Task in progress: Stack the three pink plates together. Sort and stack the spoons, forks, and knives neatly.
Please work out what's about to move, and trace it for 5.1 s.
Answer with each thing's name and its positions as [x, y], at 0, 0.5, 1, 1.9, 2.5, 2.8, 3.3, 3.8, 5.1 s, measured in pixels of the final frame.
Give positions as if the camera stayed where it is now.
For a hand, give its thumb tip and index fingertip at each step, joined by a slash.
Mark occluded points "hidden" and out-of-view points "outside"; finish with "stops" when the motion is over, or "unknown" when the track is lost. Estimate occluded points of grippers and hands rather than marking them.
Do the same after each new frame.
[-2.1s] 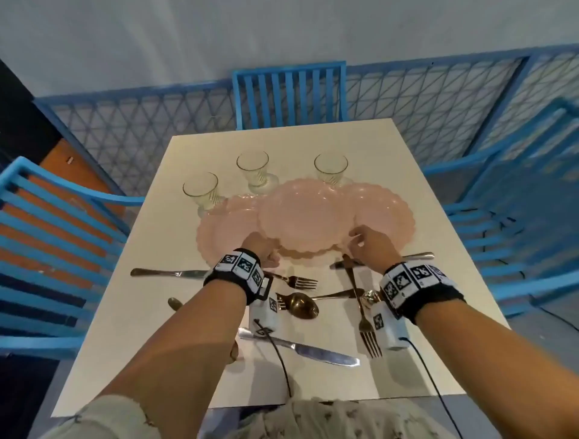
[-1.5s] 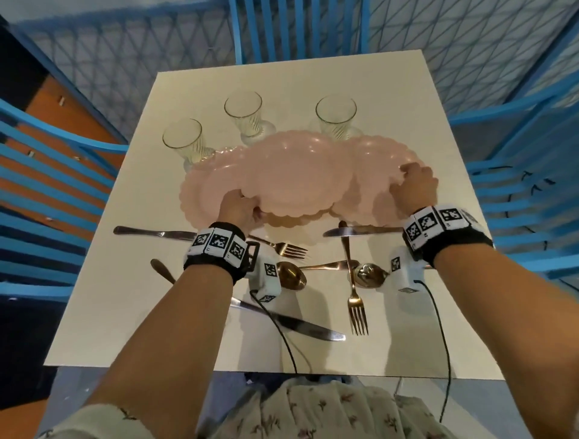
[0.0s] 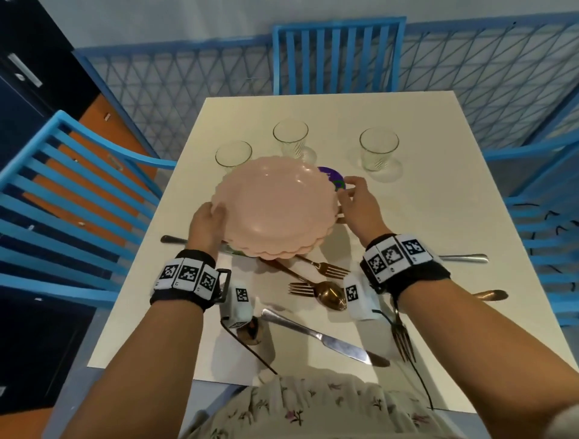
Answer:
pink scalloped plate: [274, 212] [225, 225] [234, 236] [465, 337] [526, 403] [500, 362] [474, 317] [466, 310] hidden
pink scalloped plate: [276, 205] [220, 218] [228, 231] [468, 333] [530, 402] [502, 361] [476, 315] [468, 308] hidden
pink scalloped plate: [275, 205] [287, 205] [332, 192] [467, 327] [521, 397] [492, 356] [465, 311] [464, 305] [475, 302]
gold spoon: [443, 297] [443, 297] [443, 297] [452, 299] [458, 300] [442, 275] [412, 255] [386, 244] [353, 255]
silver table knife: [430, 258] [430, 258] [430, 258] [428, 258] [426, 259] [434, 256] [419, 247] [396, 242] [401, 244]
left hand: [221, 202]/[225, 209] [164, 216]/[171, 225] [178, 213]/[181, 226] [404, 250]/[398, 274] [455, 304]/[444, 292] [435, 277]/[425, 267] [409, 256]/[403, 251] [384, 240]/[379, 234] [294, 270]/[297, 269]
right hand: [338, 191]/[343, 182] [314, 213]/[322, 211] [373, 218]/[381, 206] [538, 364]/[544, 344] outside [571, 388]/[578, 369] [540, 341]/[550, 332] [535, 317]/outside [357, 263]/[349, 264]

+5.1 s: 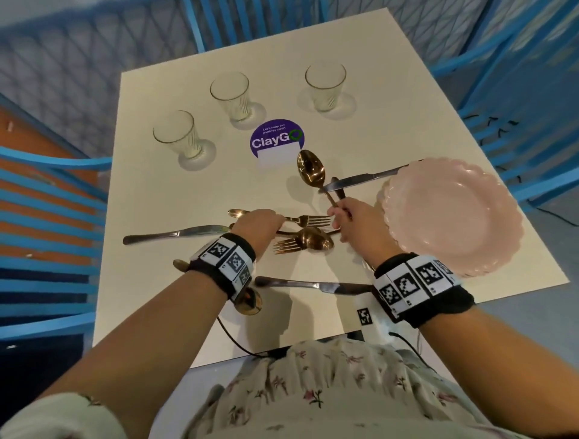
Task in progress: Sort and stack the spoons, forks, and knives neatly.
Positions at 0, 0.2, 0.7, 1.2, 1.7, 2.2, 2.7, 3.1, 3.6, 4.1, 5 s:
gold spoon: [329, 197] [324, 188] [183, 217] [79, 238] [82, 236] [183, 214] [213, 277] [215, 283] [213, 269] [211, 261] [220, 231]
gold spoon: [285, 234] [263, 201] [192, 206] [115, 233] [116, 232] [202, 215] [223, 272] [226, 281] [226, 270] [227, 272] hidden
gold spoon: [220, 284] [220, 284] [220, 284] [220, 287] [205, 273] [238, 206] [229, 267] [237, 277] [235, 267] [234, 271] hidden
gold fork: [282, 218] [282, 218] [282, 218] [282, 218] [282, 218] [282, 218] [282, 218] [282, 218] [282, 218] [282, 218] [291, 210]
left hand: [275, 231]/[278, 230] [252, 207]/[255, 209] [203, 204]/[212, 210] [127, 223]/[137, 226] [129, 227]/[137, 230] [207, 209]/[216, 212] [225, 272]/[231, 277] [231, 278]/[234, 281] [229, 266]/[227, 272] [231, 265]/[217, 270] [276, 206]/[279, 203]
right hand: [335, 205]/[327, 208] [330, 195]/[320, 199] [214, 221]/[213, 226] [182, 291]/[185, 279] [203, 263]/[199, 267] [236, 217]/[233, 215] [232, 270]/[234, 273] [238, 275]/[239, 278] [234, 264]/[238, 271] [247, 246]/[250, 249] [336, 226]/[331, 223]

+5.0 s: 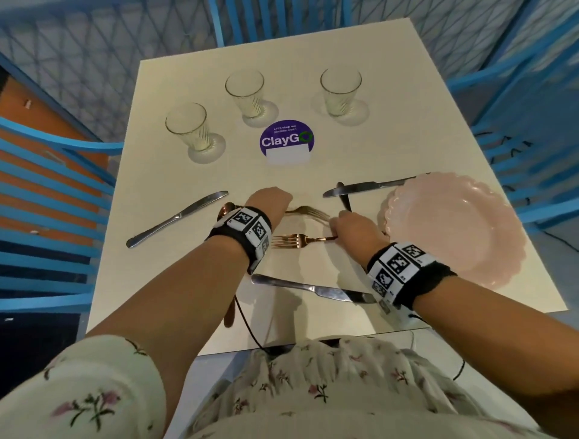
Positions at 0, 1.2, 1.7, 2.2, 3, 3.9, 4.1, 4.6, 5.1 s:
gold fork: [294, 211] [316, 186] [300, 193] [268, 193] [260, 223] [263, 244] [262, 245] [262, 251] [254, 255]
gold fork: [324, 239] [322, 186] [305, 193] [271, 194] [262, 224] [265, 245] [267, 245] [268, 251] [268, 253]
gold fork: [351, 217] [351, 217] [354, 235] [311, 212] [268, 223] [264, 245] [266, 245] [267, 252] [265, 254]
silver table knife: [314, 289] [314, 289] [314, 289] [314, 289] [314, 289] [313, 279] [314, 275] [307, 237] [296, 169]
left hand: [279, 206]/[282, 203] [322, 183]/[321, 188] [306, 186]/[308, 192] [274, 189]/[277, 193] [272, 223]/[269, 230] [265, 249]/[261, 248] [267, 252]/[261, 245] [267, 245]/[259, 239] [270, 174]/[278, 189]
right hand: [337, 232]/[332, 227] [320, 188]/[323, 194] [339, 230]/[334, 229] [313, 215]/[312, 212] [268, 219]/[267, 225] [304, 278]/[300, 271] [306, 274]/[302, 271] [292, 235]/[291, 229] [288, 169]/[280, 164]

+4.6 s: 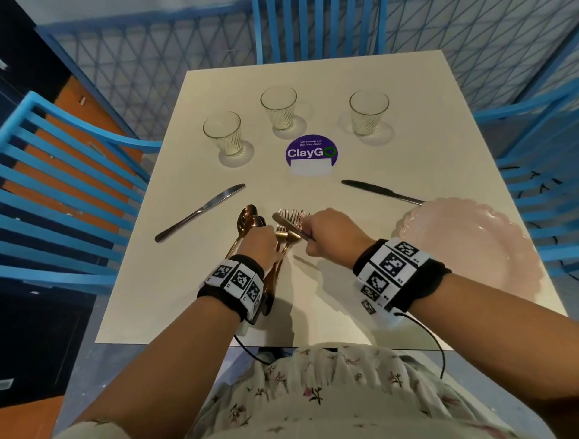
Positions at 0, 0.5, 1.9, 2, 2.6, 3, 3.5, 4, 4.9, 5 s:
silver table knife: [321, 245] [318, 179] [283, 182] [281, 184] [284, 187] [283, 180] [296, 171] [287, 193] [326, 246] [333, 250]
silver table knife: [392, 194] hidden [358, 209] [359, 211] [358, 214] [362, 164] [315, 170] [284, 191] [324, 251] [332, 254]
left hand: [282, 248]/[275, 242] [294, 181]/[300, 196] [271, 197]/[278, 204] [268, 200]/[276, 207] [272, 203]/[279, 211] [275, 195]/[276, 204] [286, 189]/[295, 205] [273, 193]/[282, 213] [188, 225]/[188, 219] [186, 227]/[184, 223]
right hand: [307, 240]/[307, 235] [311, 178]/[304, 173] [358, 188]/[356, 184] [358, 190]/[357, 186] [358, 204]/[357, 203] [366, 167]/[366, 165] [310, 171]/[314, 176] [279, 190]/[270, 196] [312, 249]/[315, 261] [320, 253]/[324, 264]

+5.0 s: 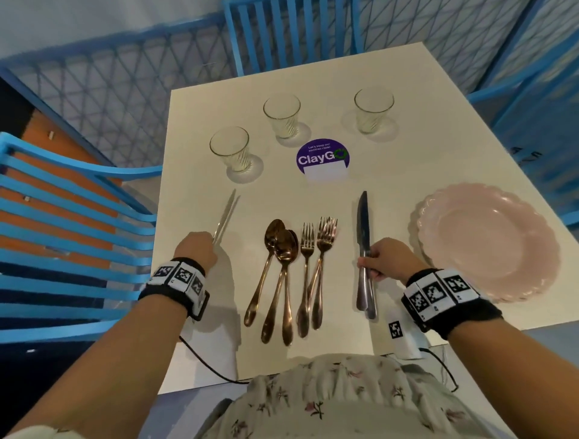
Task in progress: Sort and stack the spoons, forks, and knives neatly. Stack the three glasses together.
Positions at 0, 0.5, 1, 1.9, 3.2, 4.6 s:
silver table knife: [364, 252] [376, 258] [373, 263] [381, 265] [379, 257] [379, 257]
silver table knife: [367, 256] [381, 262] [380, 267] [400, 272] [404, 261] [404, 261]
silver table knife: [215, 239] [357, 247] [374, 264] stops
clear ribbed drinking glass: [232, 148] [232, 148] [232, 148] [232, 148] [232, 147] [300, 104]
clear ribbed drinking glass: [282, 115] [282, 115] [282, 115] [282, 115] [283, 113] [301, 115]
left hand: [211, 253]/[207, 249] [363, 264]/[360, 263] [381, 279]/[377, 279] [364, 257]/[355, 263] [250, 158]/[213, 142] [322, 122]/[292, 95]
right hand: [357, 257]/[363, 268] [374, 265]/[385, 273] [377, 268]/[382, 273] [372, 250]/[399, 259] [278, 131]/[297, 106] [287, 138]/[294, 112]

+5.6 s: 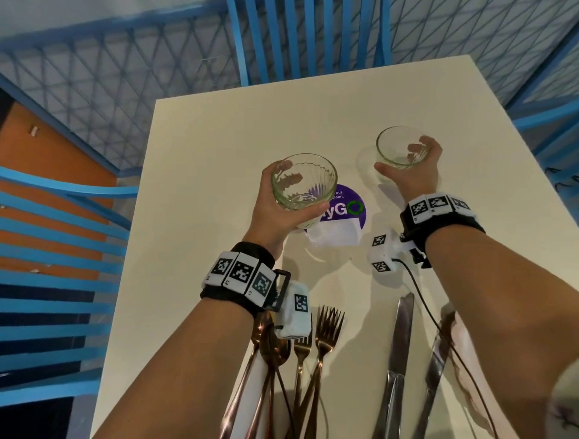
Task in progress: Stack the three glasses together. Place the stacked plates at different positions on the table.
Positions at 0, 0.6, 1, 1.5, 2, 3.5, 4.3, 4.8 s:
pink scalloped plate: [470, 362] [470, 362] [470, 362] [470, 362] [470, 362] [530, 360] [481, 315] [449, 276]
silver table knife: [435, 376] [435, 376] [435, 376] [435, 376] [435, 376] [422, 399] [413, 416] [413, 416]
clear ribbed drinking glass: [304, 184] [198, 252] [44, 432] outside outside outside stops
clear ribbed drinking glass: [305, 194] [201, 262] outside outside outside outside stops
clear ribbed drinking glass: [402, 151] [304, 212] [184, 379] [168, 432] outside [187, 432] stops
left hand: [328, 208]/[296, 166] [224, 303]/[189, 230] outside/[42, 392] outside/[23, 426] outside/[141, 409] [466, 350]/[455, 346] [445, 283]/[437, 282] [392, 239]/[396, 240]
right hand: [377, 165]/[418, 143] [284, 248]/[314, 188] [184, 418]/[192, 335] outside/[173, 380] outside/[183, 385] outside [557, 301]/[565, 285] [518, 254]/[531, 243]

